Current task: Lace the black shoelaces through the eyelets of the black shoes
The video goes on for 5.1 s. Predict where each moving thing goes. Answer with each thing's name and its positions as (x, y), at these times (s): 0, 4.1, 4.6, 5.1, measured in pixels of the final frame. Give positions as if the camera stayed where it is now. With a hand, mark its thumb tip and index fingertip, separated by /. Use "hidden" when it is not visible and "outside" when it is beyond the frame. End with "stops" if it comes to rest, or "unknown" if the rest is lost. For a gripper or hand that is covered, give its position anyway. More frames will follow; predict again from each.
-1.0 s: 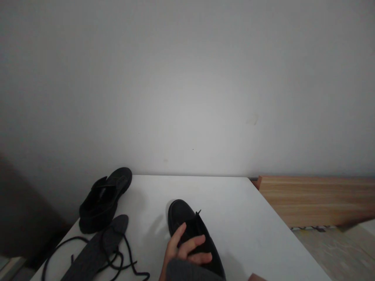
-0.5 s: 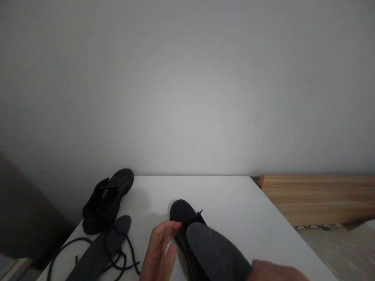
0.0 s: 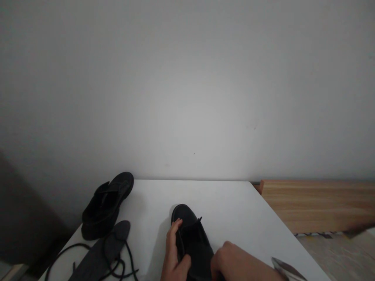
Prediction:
black leather shoe: (192, 240) (191, 269) stops
black shoelace: (120, 259) (120, 259) outside outside
left hand: (179, 256)/(179, 222) outside/(118, 280) outside/(112, 277) (105, 268)/(110, 263)

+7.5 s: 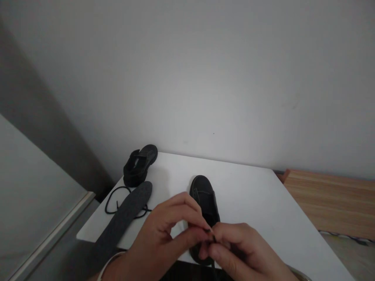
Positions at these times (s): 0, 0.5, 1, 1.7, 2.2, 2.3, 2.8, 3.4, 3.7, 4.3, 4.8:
black leather shoe: (204, 207) (204, 207) (204, 207) (204, 207) (204, 207) (204, 207) (204, 207) (206, 221) (205, 221) (209, 227) (209, 227)
black shoelace: (211, 244) (216, 193) (218, 174) (206, 188) (205, 188) (206, 188) (206, 188) (206, 190) (205, 190) (213, 187) (220, 181)

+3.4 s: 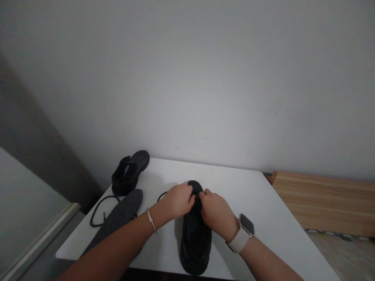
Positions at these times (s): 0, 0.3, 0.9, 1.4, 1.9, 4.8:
black shoelace: (197, 196) (196, 196) (202, 193) (204, 189) (204, 196) (230, 224)
left hand: (193, 196)/(192, 200) (196, 198)/(193, 197) (203, 179)/(205, 184) (204, 169)/(208, 172) (193, 187)/(191, 190) (208, 225)/(216, 228)
right hand: (206, 204)/(200, 202) (203, 197)/(198, 199) (204, 182)/(202, 186) (209, 183)/(207, 176) (218, 198)/(205, 196) unknown

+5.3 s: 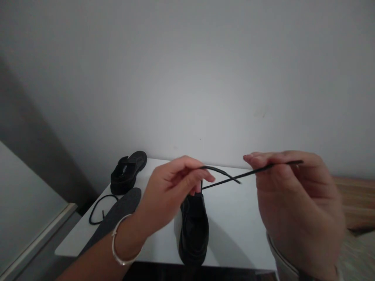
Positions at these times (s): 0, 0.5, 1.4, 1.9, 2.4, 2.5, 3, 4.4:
black leather shoe: (194, 223) (194, 223) (194, 223) (194, 223) (194, 223) (194, 223) (195, 221) (195, 213)
black shoelace: (218, 183) (198, 191) (203, 195) (199, 195) (197, 195) (198, 195) (198, 196) (198, 189)
left hand: (206, 169)/(210, 178) (132, 150)/(133, 154) (180, 198)/(183, 200) (182, 198)/(185, 199) (182, 198)/(187, 198) (182, 198)/(187, 197) (192, 206)/(195, 197) (165, 157)/(164, 157)
right hand: (272, 163)/(277, 159) (280, 166)/(281, 164) (216, 200)/(213, 201) (210, 200)/(207, 202) (208, 199)/(203, 201) (207, 199)/(203, 202) (204, 203)/(201, 195) (239, 168)/(235, 171)

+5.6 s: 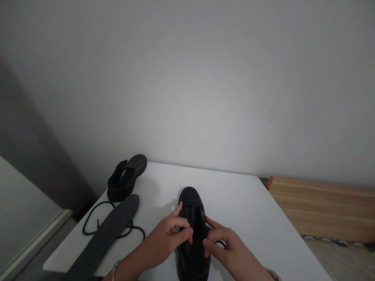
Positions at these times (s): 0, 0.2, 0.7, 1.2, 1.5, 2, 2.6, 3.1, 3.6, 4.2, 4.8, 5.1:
black shoelace: (194, 211) (195, 211) (194, 213) (199, 221) (200, 208) (196, 203) (193, 205) (193, 206) stops
left hand: (195, 229)/(192, 243) (194, 235)/(191, 247) (194, 229)/(190, 243) (204, 223)/(201, 243) (202, 205)/(202, 219) (178, 188)/(182, 185) (152, 184)/(152, 184) (161, 197)/(160, 198) (174, 208)/(175, 211) (179, 208)/(177, 212) (181, 211)/(180, 214) (182, 211)/(184, 213)
right hand: (200, 238)/(204, 255) (201, 242)/(206, 261) (202, 241)/(205, 260) (202, 224)/(201, 247) (204, 201)/(199, 204) (222, 189)/(216, 193) (218, 208)/(216, 211) (215, 214)/(211, 217) (216, 213)/(211, 216) (217, 212)/(212, 216) (212, 215)/(207, 218) (209, 216)/(203, 214)

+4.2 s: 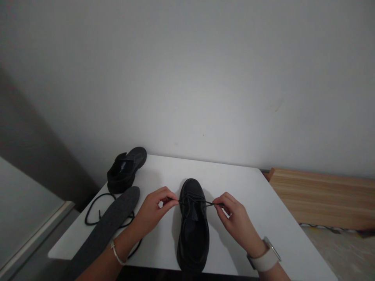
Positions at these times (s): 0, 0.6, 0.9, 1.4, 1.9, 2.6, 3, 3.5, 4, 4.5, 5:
black leather shoe: (193, 226) (193, 226) (193, 226) (193, 225) (193, 228) (192, 228) (191, 229) (190, 230) (190, 233) stops
black shoelace: (195, 200) (195, 200) (195, 200) (195, 200) (196, 200) (197, 201) (196, 204) (196, 204) (196, 201) (199, 195) (196, 209)
left hand: (179, 200)/(178, 204) (181, 203)/(180, 206) (182, 203)/(185, 205) (185, 205)/(190, 201) (186, 207)/(191, 209) (185, 210)/(190, 208) (186, 210)/(190, 209) (193, 196)/(197, 200) (191, 180)/(193, 180) (210, 195)/(210, 194) (210, 194)/(209, 193)
right hand: (217, 204)/(213, 207) (212, 207)/(208, 209) (210, 207)/(203, 206) (207, 212)/(197, 200) (204, 211)/(193, 207) (201, 210)/(195, 213) (200, 209)/(194, 213) (199, 206)/(193, 209) (217, 190)/(214, 191) (208, 193)/(204, 193) (213, 193)/(208, 183)

